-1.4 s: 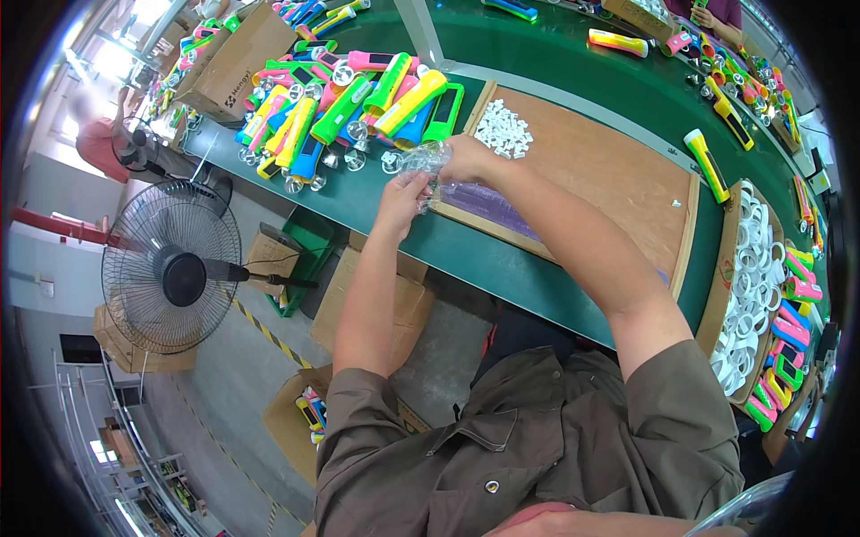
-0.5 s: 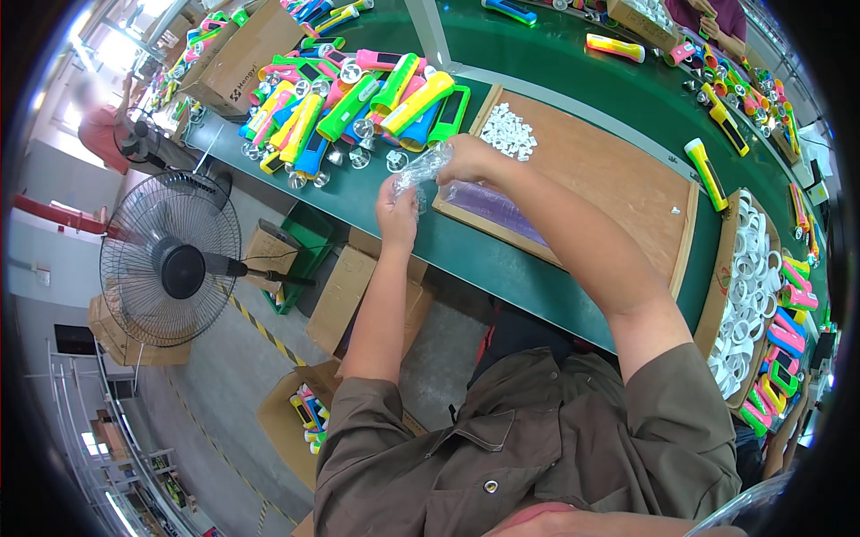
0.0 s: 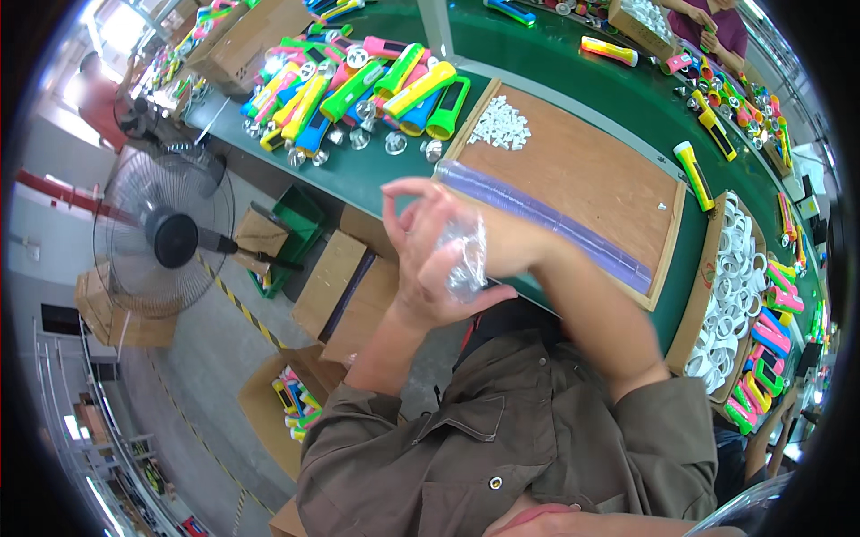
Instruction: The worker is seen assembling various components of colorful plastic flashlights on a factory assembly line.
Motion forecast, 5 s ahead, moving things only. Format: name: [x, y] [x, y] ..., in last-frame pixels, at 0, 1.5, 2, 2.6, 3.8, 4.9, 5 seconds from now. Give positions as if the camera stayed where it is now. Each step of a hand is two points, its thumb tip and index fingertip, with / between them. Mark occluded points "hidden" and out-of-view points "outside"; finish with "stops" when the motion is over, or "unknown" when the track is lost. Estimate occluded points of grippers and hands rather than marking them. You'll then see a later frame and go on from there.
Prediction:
pink and blue flashlight: hidden hidden hidden hidden [783, 292] [774, 351] [779, 351]
cardboard box with taped flaps: [347, 293] [325, 302] [348, 293] [357, 287] stops
left hand: [506, 279]/[457, 243] [354, 320]/[339, 312] [385, 329]/[369, 313] [458, 296]/[462, 296] [446, 280]/[444, 285] [374, 340]/[367, 345] [372, 322]/[364, 326]
right hand: [440, 266]/[404, 192] [505, 337]/[496, 335] [475, 356]/[469, 353] [593, 413]/[591, 402] [617, 375]/[617, 357] [752, 344]/[760, 332] [758, 344]/[766, 335]

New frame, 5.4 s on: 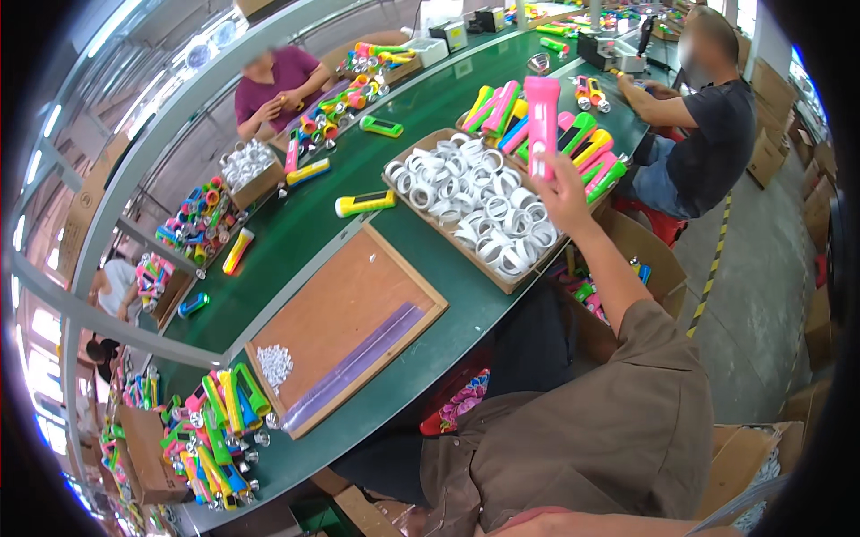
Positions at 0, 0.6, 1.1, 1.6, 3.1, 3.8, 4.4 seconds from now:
pink and blue flashlight: [542, 126] [342, 426] [340, 449] [364, 482] [333, 389] [335, 379] [325, 374]
left hand: [376, 483]/[374, 490] [384, 430]/[387, 384] [415, 447]/[419, 417] [417, 469]/[410, 451] [411, 373]/[375, 375] [405, 365]/[381, 374] [400, 360]/[378, 371]
right hand: [537, 177]/[538, 155] [447, 450]/[434, 450] [354, 287]/[357, 297] [369, 203]/[369, 196] [403, 368]/[388, 361] [394, 373]/[383, 362] [387, 375]/[374, 361]

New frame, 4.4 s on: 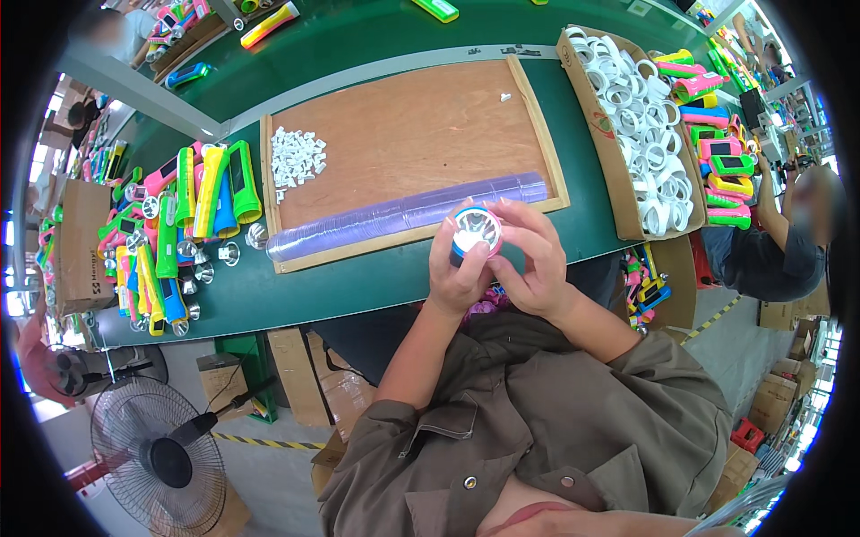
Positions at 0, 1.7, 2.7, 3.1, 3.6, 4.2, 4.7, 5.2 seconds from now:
pink and blue flashlight: [476, 238] [480, 259] [478, 250] [468, 253] [462, 263] [464, 262] [462, 265] [490, 244]
clear lens disc: hidden hidden [557, 184] [548, 184] [560, 167] [545, 178] [552, 177] [495, 238]
left hand: [496, 240]/[482, 245] [496, 250]/[503, 265] [492, 246]/[492, 256] [479, 241]/[478, 261] [484, 253]/[474, 271] [477, 248]/[476, 272] [481, 255]/[475, 273] [514, 249]/[483, 249]
right hand: [486, 256]/[496, 235] [545, 192]/[549, 163] [585, 170]/[571, 149] [573, 164]/[555, 155] [557, 176]/[543, 148] [574, 167]/[551, 152] [574, 173]/[561, 162] [503, 261]/[493, 242]

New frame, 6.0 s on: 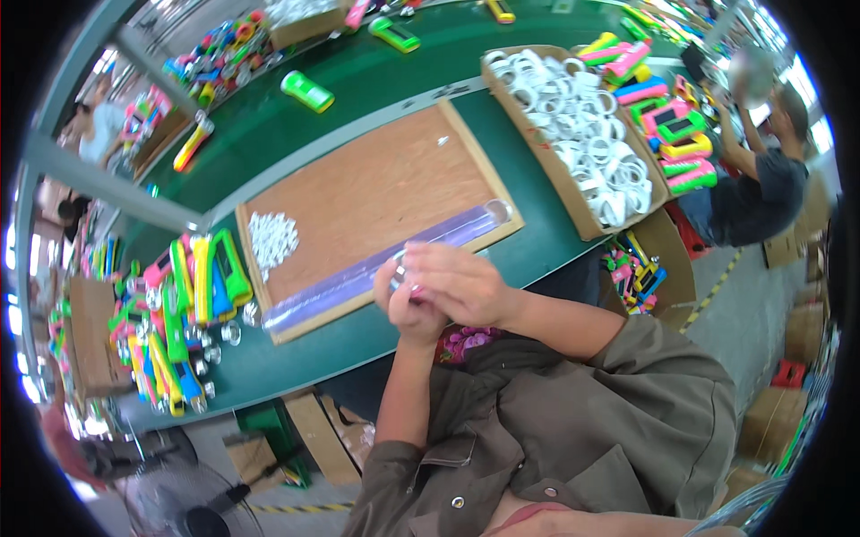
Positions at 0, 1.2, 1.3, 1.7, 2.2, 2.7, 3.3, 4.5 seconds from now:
pink and blue flashlight: [411, 279] [462, 247] [458, 244] [459, 255] [487, 309] [449, 231] [441, 221] [433, 250]
white plastic ring: hidden [526, 186] [478, 227] [461, 236] [483, 216] [450, 208] [442, 211] [434, 242]
clear lens disc: [406, 270] [466, 237] [463, 231] hidden hidden hidden [445, 211] [434, 242]
left hand: [438, 276]/[407, 284] [489, 258]/[464, 257] [494, 250]/[471, 246] [489, 252]/[454, 238] [509, 292]/[516, 262] [486, 218]/[448, 190] [459, 204]/[430, 180] [466, 241]/[448, 210]
right hand: [424, 292]/[416, 275] [534, 207]/[520, 162] [491, 249]/[467, 191] [455, 265]/[434, 208] [493, 262]/[437, 212] [473, 225]/[415, 195] [414, 248]/[385, 158] [426, 247]/[388, 223]

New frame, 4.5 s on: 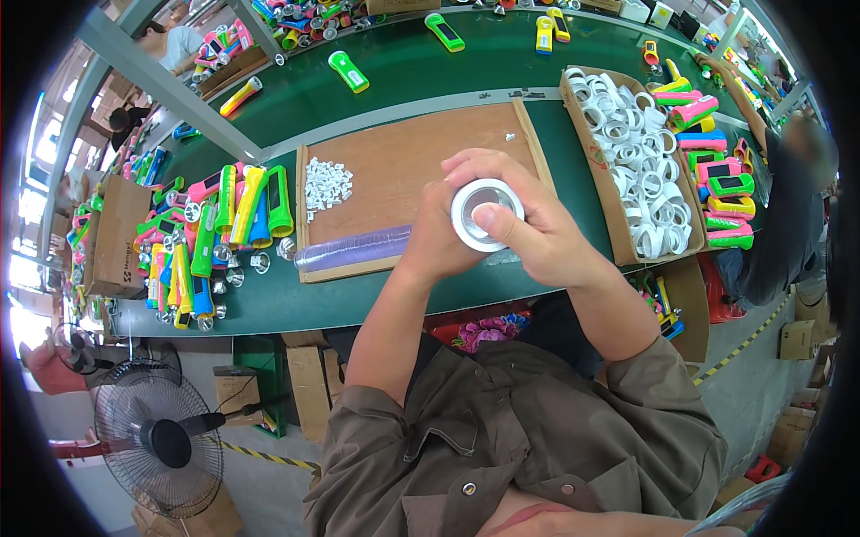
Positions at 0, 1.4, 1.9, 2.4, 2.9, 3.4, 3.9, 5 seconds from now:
pink and blue flashlight: [484, 222] [408, 336] [367, 524] hidden hidden hidden hidden hidden
green and yellow flashlight body: [278, 201] [278, 201] [278, 201] [278, 201] [278, 201] [278, 201] [286, 188] [469, 325]
white plastic ring: [486, 215] [413, 332] [363, 529] hidden hidden hidden hidden hidden
clear lens disc: [486, 215] [416, 329] hidden hidden hidden hidden hidden hidden
left hand: [513, 226]/[504, 193] [425, 325]/[405, 314] [376, 516]/[364, 530] [346, 395]/[345, 391] [519, 281]/[525, 279] [315, 240]/[307, 238] [285, 224]/[295, 208] [472, 318]/[474, 271]
right hand: [482, 212]/[453, 184] [399, 354]/[382, 337] [453, 360]/[437, 350] [508, 338]/[498, 324] [624, 162]/[621, 149] [665, 172]/[661, 162] [637, 246]/[632, 234] [481, 231]/[446, 213]

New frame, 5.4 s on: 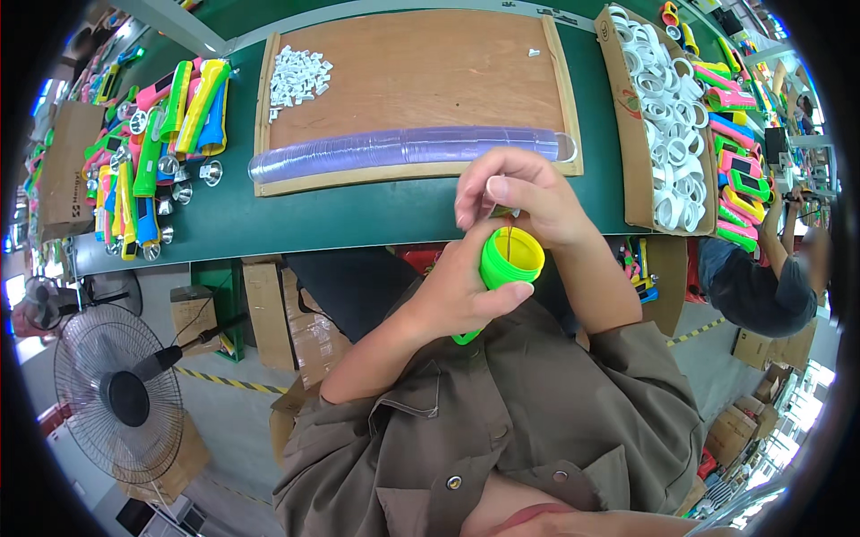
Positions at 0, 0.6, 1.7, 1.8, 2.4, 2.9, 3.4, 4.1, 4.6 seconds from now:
green and yellow flashlight body: [500, 275] [500, 275] [503, 293] [501, 294] [467, 286] [461, 288] [464, 288] [473, 288] [489, 284]
left hand: [526, 291]/[512, 231] [530, 280]/[503, 229] [511, 320]/[505, 275] [510, 320]/[504, 275] [472, 299]/[468, 267] [474, 306]/[464, 268] [472, 302]/[469, 267] [477, 301]/[481, 266] [491, 306]/[500, 269]
right hand: [492, 187]/[466, 196] [514, 262]/[501, 218] [505, 303]/[515, 275] [502, 302]/[511, 276] [572, 169]/[577, 149] [564, 158]/[570, 138] [566, 165]/[567, 122] [555, 170]/[546, 128] [563, 173]/[554, 131]

